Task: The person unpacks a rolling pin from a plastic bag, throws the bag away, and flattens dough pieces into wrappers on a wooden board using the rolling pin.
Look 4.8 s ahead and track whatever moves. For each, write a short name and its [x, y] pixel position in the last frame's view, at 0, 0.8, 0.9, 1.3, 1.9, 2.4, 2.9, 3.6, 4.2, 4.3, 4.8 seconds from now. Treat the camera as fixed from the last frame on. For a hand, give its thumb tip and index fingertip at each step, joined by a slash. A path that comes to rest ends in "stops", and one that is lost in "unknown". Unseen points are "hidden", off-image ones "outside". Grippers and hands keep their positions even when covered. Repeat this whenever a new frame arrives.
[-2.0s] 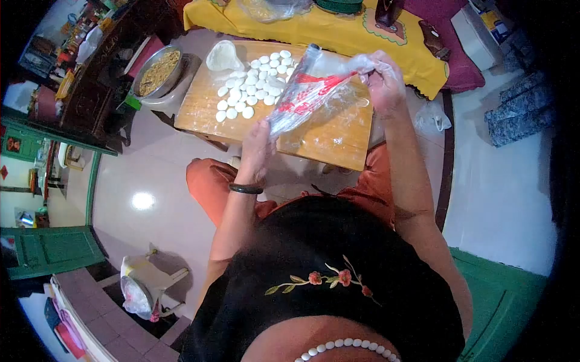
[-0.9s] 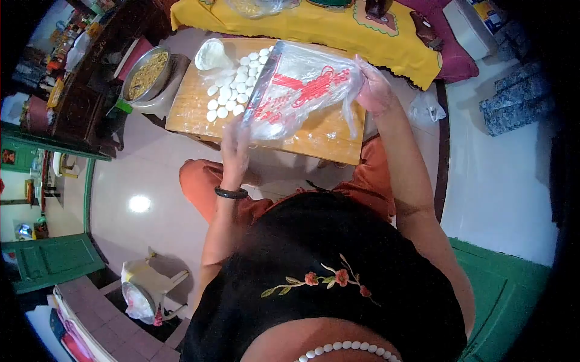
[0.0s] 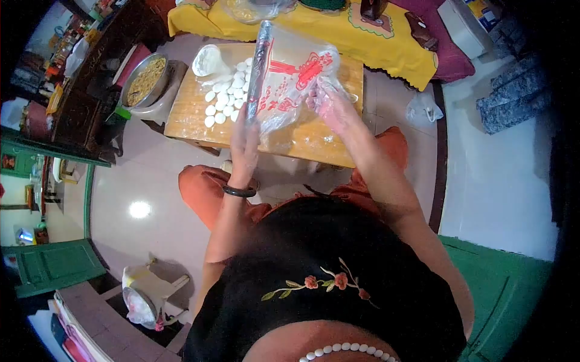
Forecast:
black rolling pin: [257, 74] [248, 83] [251, 80] [265, 88] [289, 122] [277, 129] [285, 136] [283, 127] [289, 101] [286, 105] [335, 66]
clear plastic bag with red print: [294, 80] [294, 82] [297, 86] [300, 87] [291, 111] [278, 114] [287, 111] [277, 122] [263, 136] [268, 138] [230, 123]
left hand: [255, 125]/[245, 109] [249, 125]/[235, 107] [249, 128]/[237, 110] [253, 134]/[251, 118] [243, 144]/[251, 141] [224, 145]/[234, 150] [232, 147]/[241, 152] [228, 142]/[238, 138] [251, 135]/[257, 127] [248, 137]/[253, 129] [191, 130]/[195, 120]
right hand: [320, 81]/[314, 82] [325, 99]/[313, 81] [334, 104]/[317, 85] [304, 94]/[301, 89] [320, 86]/[316, 83] [313, 84]/[309, 84] [319, 69]/[322, 72] [306, 110]/[307, 108] [286, 138]/[283, 132] [302, 102]/[299, 99] [365, 50]/[344, 52]

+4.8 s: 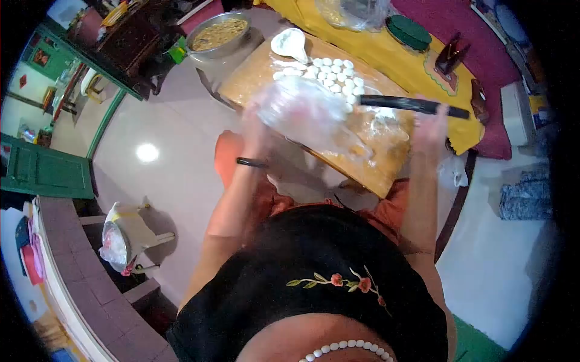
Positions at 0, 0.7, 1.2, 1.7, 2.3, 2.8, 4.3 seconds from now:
black rolling pin: [414, 106] [398, 122] [398, 111] [375, 88] [374, 86] [375, 89] [351, 97]
clear plastic bag with red print: [301, 110] [245, 51] [185, 92] [80, 218] [111, 245] [107, 238] [116, 236]
left hand: [261, 99]/[268, 91] [219, 44]/[222, 42] [156, 110]/[157, 108] [83, 245]/[78, 245] [128, 257]/[129, 256] [109, 268]/[110, 277] [122, 258]/[115, 263]
right hand: [444, 105]/[426, 97] [422, 114]/[413, 114] [418, 101]/[403, 101] [396, 74]/[381, 77] [389, 68]/[378, 73] [393, 73]/[380, 78] [368, 81]/[362, 86]

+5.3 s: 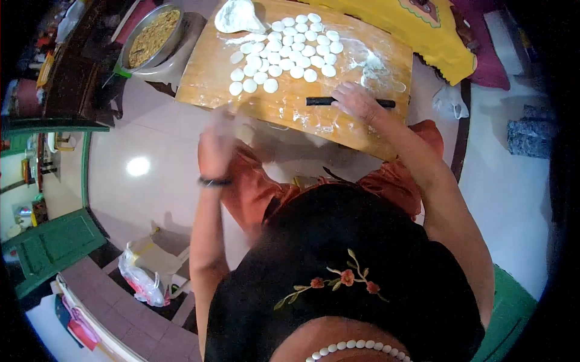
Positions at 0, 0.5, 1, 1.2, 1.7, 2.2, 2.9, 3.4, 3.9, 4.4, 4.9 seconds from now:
black rolling pin: [350, 102] [374, 99] [388, 82] [365, 102] [375, 109] [372, 112] [373, 102] [372, 102] [372, 107] [369, 115] [368, 115]
white dough piece: hidden hidden hidden [312, 94] [348, 109] [352, 105] [352, 96] [352, 97] [353, 100] stops
white dough piece: hidden hidden hidden hidden [315, 81] [302, 88] stops
left hand: [227, 129]/[228, 111] [337, 76]/[343, 68] [325, 88]/[322, 81] [319, 91]/[311, 89] [320, 76]/[319, 73] [353, 101]/[352, 96] [353, 100]/[348, 92] [351, 101]/[347, 95] [347, 105]/[340, 105] stops
right hand: [333, 106]/[335, 97] [368, 104]/[366, 90] [386, 81]/[387, 72] [366, 99]/[362, 91] [372, 112]/[369, 99] [376, 95]/[377, 81] [366, 84]/[367, 63] [364, 86]/[365, 64] [366, 92]/[369, 72] [368, 100]/[373, 81] [369, 103]/[375, 83]

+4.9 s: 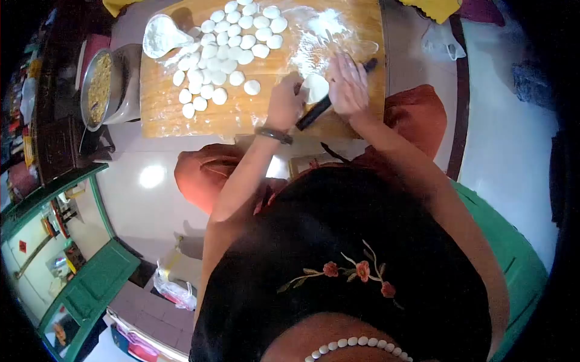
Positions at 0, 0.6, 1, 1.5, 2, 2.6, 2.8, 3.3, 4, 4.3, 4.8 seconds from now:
black rolling pin: [336, 94] [334, 90] [339, 94] [332, 89] [327, 74] [337, 93] [334, 92] [333, 90] [337, 79] [334, 71] [338, 66]
white dough piece: [314, 88] [313, 88] [305, 85] [310, 88] [266, 82] [214, 79] [175, 87] stops
white dough piece: [252, 87] [252, 87] [252, 87] [252, 87] [252, 87] [252, 87] [252, 87] [258, 83] [294, 72] [313, 71] [315, 73]
left hand: [305, 89]/[301, 89] [309, 85]/[304, 81] [296, 78]/[293, 75] [302, 77]/[299, 76] [308, 81]/[301, 76] [194, 85]/[197, 80] [172, 98]/[161, 99] [276, 83]/[274, 78] [291, 75]/[287, 70] [314, 69]/[315, 63] [310, 70]/[305, 67]
right hand: [335, 79]/[336, 53] [330, 75]/[328, 48] [335, 78]/[337, 51] [323, 64]/[330, 39] [303, 49]/[313, 25] [332, 80]/[329, 56] [329, 80]/[327, 53] [330, 80]/[323, 50] [332, 64]/[329, 32] [325, 50]/[318, 22] [325, 48]/[318, 23]

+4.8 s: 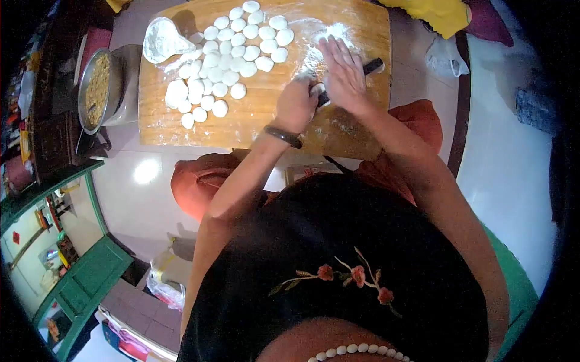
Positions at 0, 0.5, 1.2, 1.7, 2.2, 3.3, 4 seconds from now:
black rolling pin: [343, 86] [343, 85] [337, 87] [334, 87] [335, 82] [334, 88] [344, 102]
white dough piece: [318, 90] [314, 88] [310, 83] [310, 84] [308, 82] [308, 87] [306, 91]
left hand: [314, 89]/[309, 84] [316, 89]/[310, 86] [311, 83]/[306, 82] [310, 84]/[306, 83] [310, 81]/[306, 80] [308, 82]/[302, 80] [297, 90]/[295, 87]
right hand: [331, 65]/[326, 39] [329, 65]/[322, 39] [326, 61]/[323, 34] [323, 63]/[324, 36] [317, 59]/[320, 32] [321, 65]/[324, 37] [344, 92]/[353, 66]

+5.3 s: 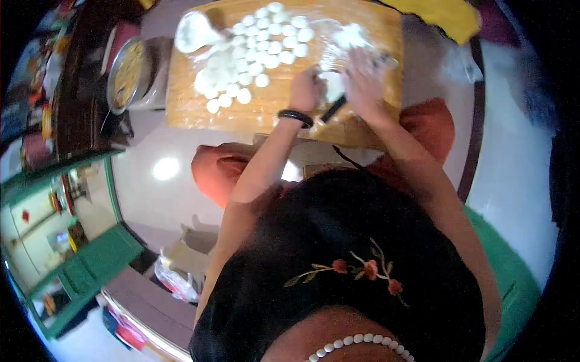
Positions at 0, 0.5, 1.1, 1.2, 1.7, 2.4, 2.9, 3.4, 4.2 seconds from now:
white dough piece: [332, 86] [224, 66] [212, 69] stops
white dough piece: [286, 57] [286, 57] [288, 57] [291, 57] [323, 86] stops
left hand: [322, 81]/[319, 75] [212, 68]/[212, 63] [284, 60]/[287, 49] [292, 59]/[293, 52] [318, 80]/[311, 80] [324, 83]/[318, 80] [321, 82]/[315, 81] [315, 79]/[309, 80] [322, 89]/[316, 89]
right hand: [343, 73]/[349, 48] [352, 82]/[355, 62] [352, 78]/[348, 51] [355, 79]/[350, 51] [344, 68]/[342, 40] [352, 75]/[350, 50] [350, 75]/[346, 51] [336, 63]/[338, 39] [344, 73]/[340, 48]

